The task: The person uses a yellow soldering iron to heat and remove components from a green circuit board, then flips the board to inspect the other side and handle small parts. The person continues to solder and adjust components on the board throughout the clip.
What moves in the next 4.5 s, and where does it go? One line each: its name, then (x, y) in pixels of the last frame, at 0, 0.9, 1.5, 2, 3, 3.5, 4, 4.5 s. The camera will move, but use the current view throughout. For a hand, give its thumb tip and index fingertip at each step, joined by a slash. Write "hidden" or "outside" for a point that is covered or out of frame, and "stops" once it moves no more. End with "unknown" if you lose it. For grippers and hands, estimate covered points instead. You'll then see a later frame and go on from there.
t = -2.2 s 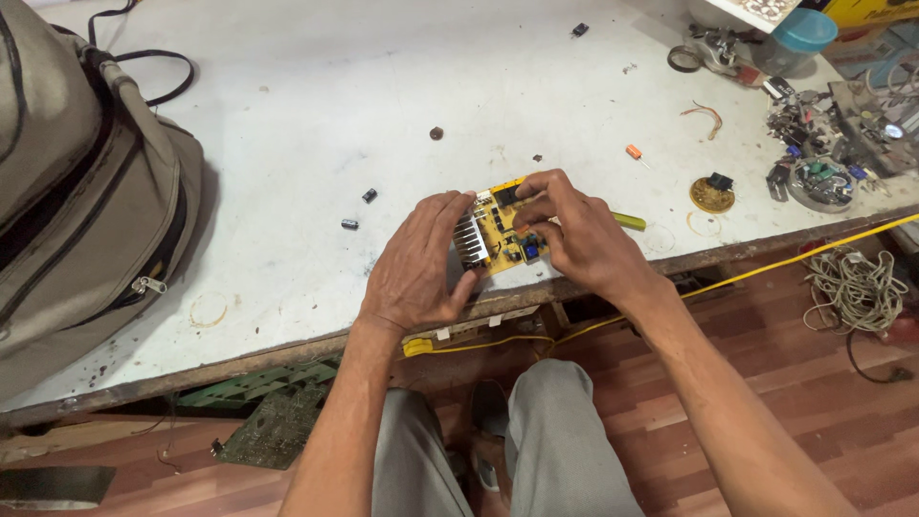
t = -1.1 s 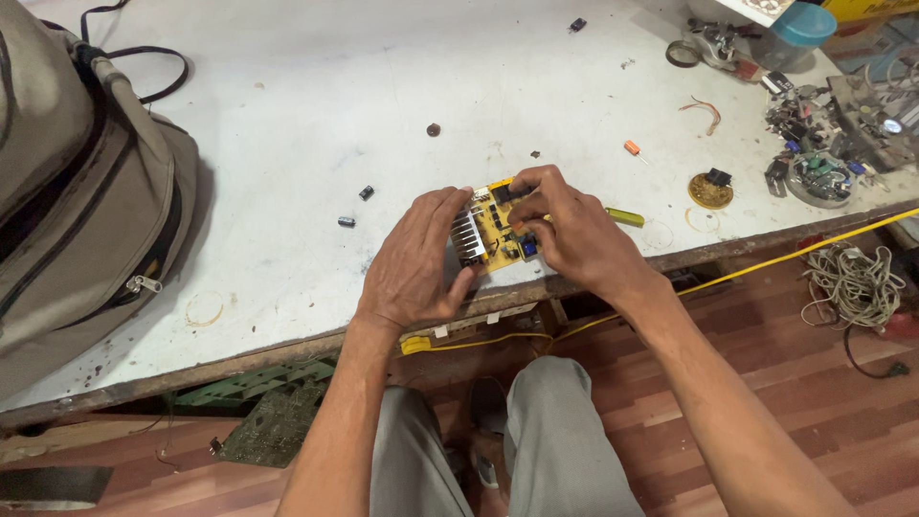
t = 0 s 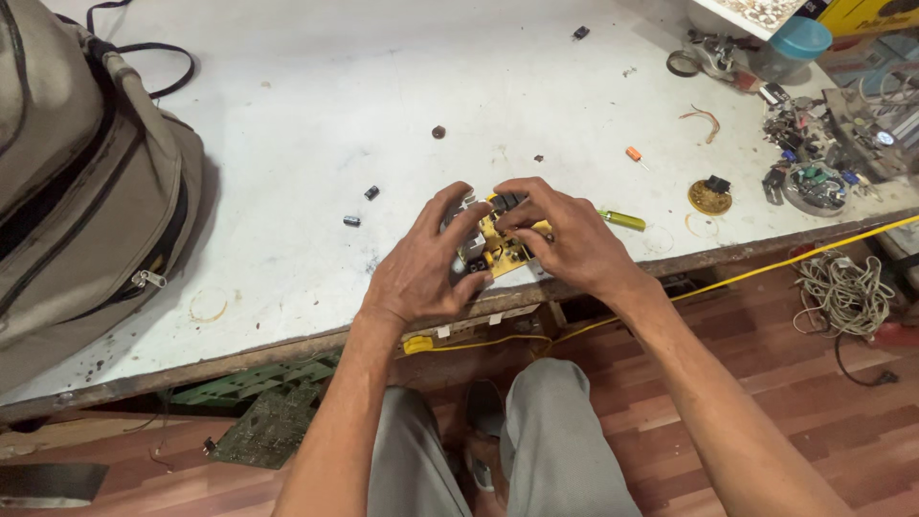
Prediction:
yellow and green circuit board: (501, 236) (501, 226) (506, 239) (515, 240) (508, 241) (479, 263) (481, 276) (488, 287)
small orange capacitor: hidden (518, 219) (505, 224) (505, 235) hidden hidden hidden hidden
left hand: (493, 280)/(486, 208) (487, 276)/(486, 229) (479, 273)/(482, 221) (501, 247)/(507, 223) (497, 236)/(505, 218) (461, 246)/(476, 247) (447, 276)/(476, 281) (451, 287)/(486, 290)
right hand: (510, 235)/(497, 187) (523, 225)/(519, 201) (512, 235)/(503, 216) (515, 236)/(512, 209) (536, 275)/(532, 248) (492, 221)/(483, 199) (457, 217)/(453, 198) (456, 230)/(454, 210)

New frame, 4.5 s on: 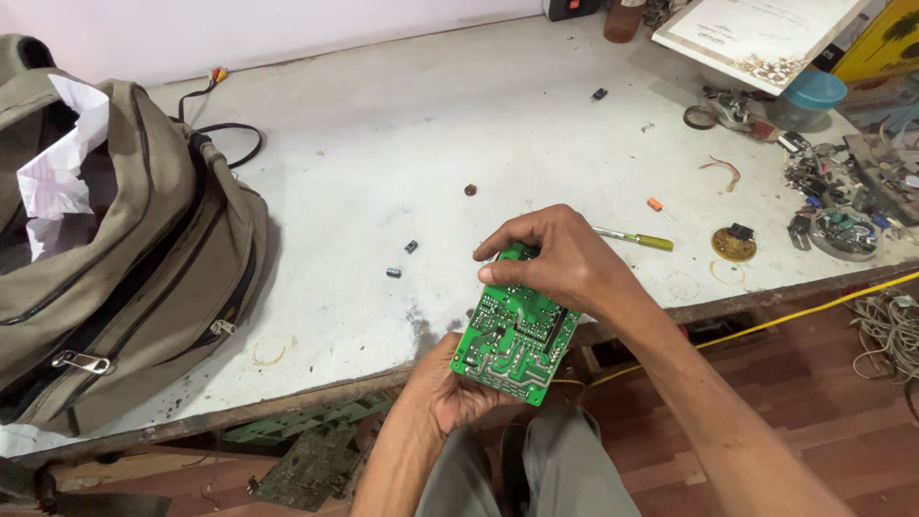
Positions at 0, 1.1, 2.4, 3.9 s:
yellow and green circuit board: (515, 329) (528, 331) (588, 338) (582, 339)
left hand: (481, 329)/(514, 331) (491, 327)/(515, 317) (565, 366)/(558, 342) (532, 379)/(570, 344)
right hand: (484, 278)/(481, 260) (509, 286)/(503, 251) (641, 389)/(649, 310) (632, 388)/(639, 321)

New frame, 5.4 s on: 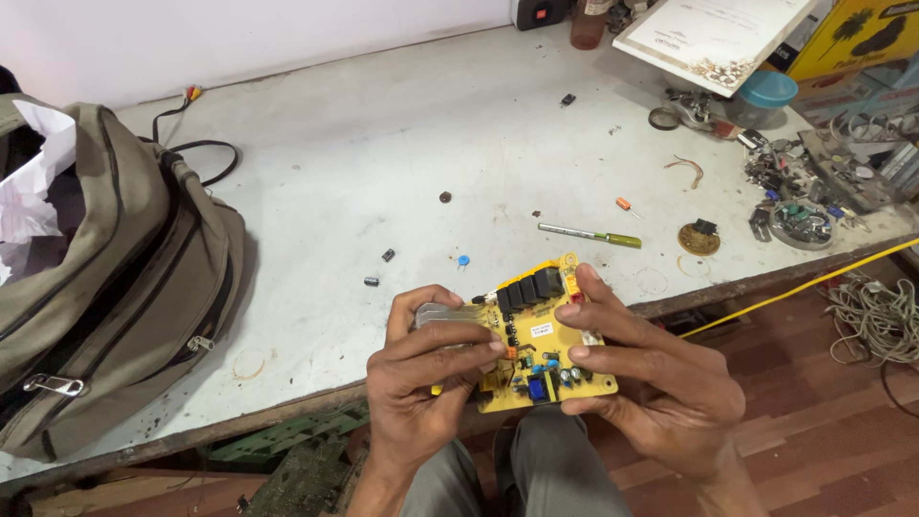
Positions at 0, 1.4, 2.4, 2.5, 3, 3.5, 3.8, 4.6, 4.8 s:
yellow and green circuit board: (531, 340) (502, 294) (487, 287) (489, 286) (457, 311) (307, 268) (418, 292) (462, 300) (462, 302)
small orange capacitor: (511, 352) (491, 301) hidden hidden hidden (302, 273) hidden hidden hidden
small orange capacitor: (622, 203) (622, 203) (622, 203) (622, 203) (622, 203) (622, 203) (655, 197) (746, 183) (738, 213)
left hand: (490, 360)/(499, 348) (498, 349)/(488, 302) (476, 334)/(473, 293) (481, 333)/(477, 287) (453, 367)/(443, 325) (332, 304)/(298, 282) (422, 331)/(410, 300) (450, 349)/(447, 308) (450, 351)/(448, 309)
right hand: (570, 408)/(576, 349) (541, 313)/(546, 281) (525, 304)/(518, 285) (527, 302)/(521, 282) (522, 325)/(513, 280) (528, 283)/(525, 269) (619, 216)/(616, 199) (744, 183)/(750, 171) (733, 213)/(740, 201)

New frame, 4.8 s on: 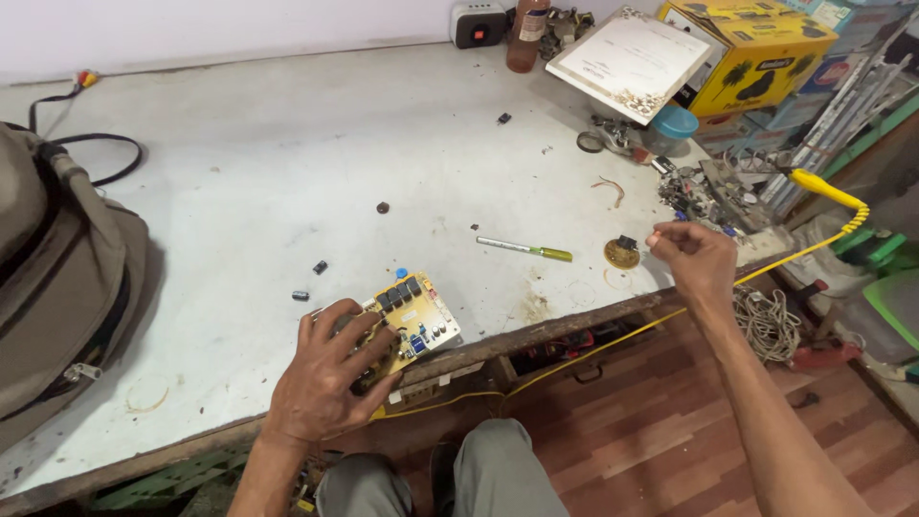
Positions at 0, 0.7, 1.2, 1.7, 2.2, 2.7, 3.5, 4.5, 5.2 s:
small orange capacitor: (652, 238) (624, 251) (636, 250) (642, 249) (605, 246) (413, 330) (427, 322) (399, 333) (397, 335)
right hand: (649, 238)/(654, 228) (624, 256)/(625, 242) (637, 248)/(640, 236) (645, 250)/(649, 238) (611, 252)/(612, 235) (429, 329)/(420, 314) (442, 322)/(435, 307) (413, 328)/(405, 313) (408, 330)/(404, 316)

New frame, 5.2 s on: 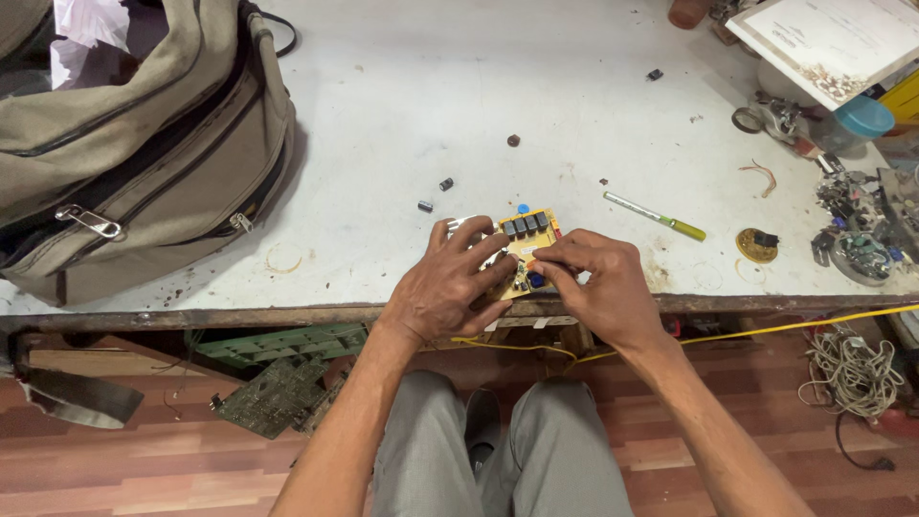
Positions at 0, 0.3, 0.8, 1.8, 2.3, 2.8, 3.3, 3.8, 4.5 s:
small orange capacitor: (533, 266) (530, 270) (532, 271) hidden hidden hidden (541, 249) (525, 239) (527, 240)
right hand: (536, 266)/(535, 251) (533, 269)/(533, 256) (535, 268)/(535, 257) (529, 264)/(529, 253) (528, 273)/(528, 262) (534, 264)/(538, 250) (543, 262)/(546, 227) (671, 291)/(683, 265) (901, 287)/(900, 263)

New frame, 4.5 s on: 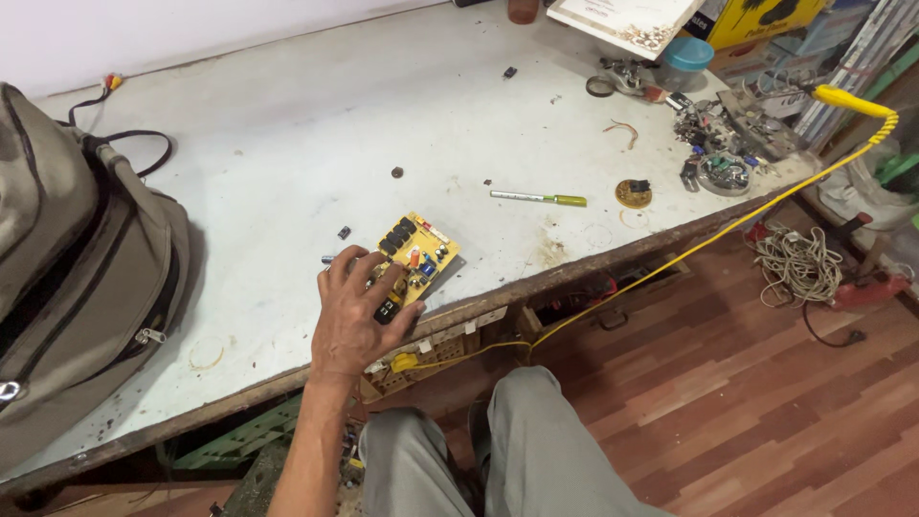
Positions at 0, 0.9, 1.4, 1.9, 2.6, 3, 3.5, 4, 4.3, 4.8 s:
yellow and green circuit board: (406, 263) (416, 251) hidden hidden (512, 217) (451, 233) (399, 249) (392, 255) stops
small orange capacitor: (415, 257) (424, 246) hidden hidden (529, 221) (463, 240) (414, 261) (411, 269) stops
left hand: (419, 310)/(400, 269) (430, 297)/(411, 256) (561, 236)/(551, 199) (572, 222)/(560, 186) (516, 264)/(508, 228) (460, 279)/(447, 240) (414, 292)/(397, 256) (408, 299)/(389, 263) stops
right hand: (674, 204)/(669, 185) (628, 232)/(630, 201) (519, 246)/(520, 227) (554, 251)/(549, 233) (548, 229)/(540, 206) (467, 242)/(465, 230) (422, 264)/(418, 254) (421, 273)/(415, 262) (419, 269)/(412, 259) (414, 267)/(409, 259)

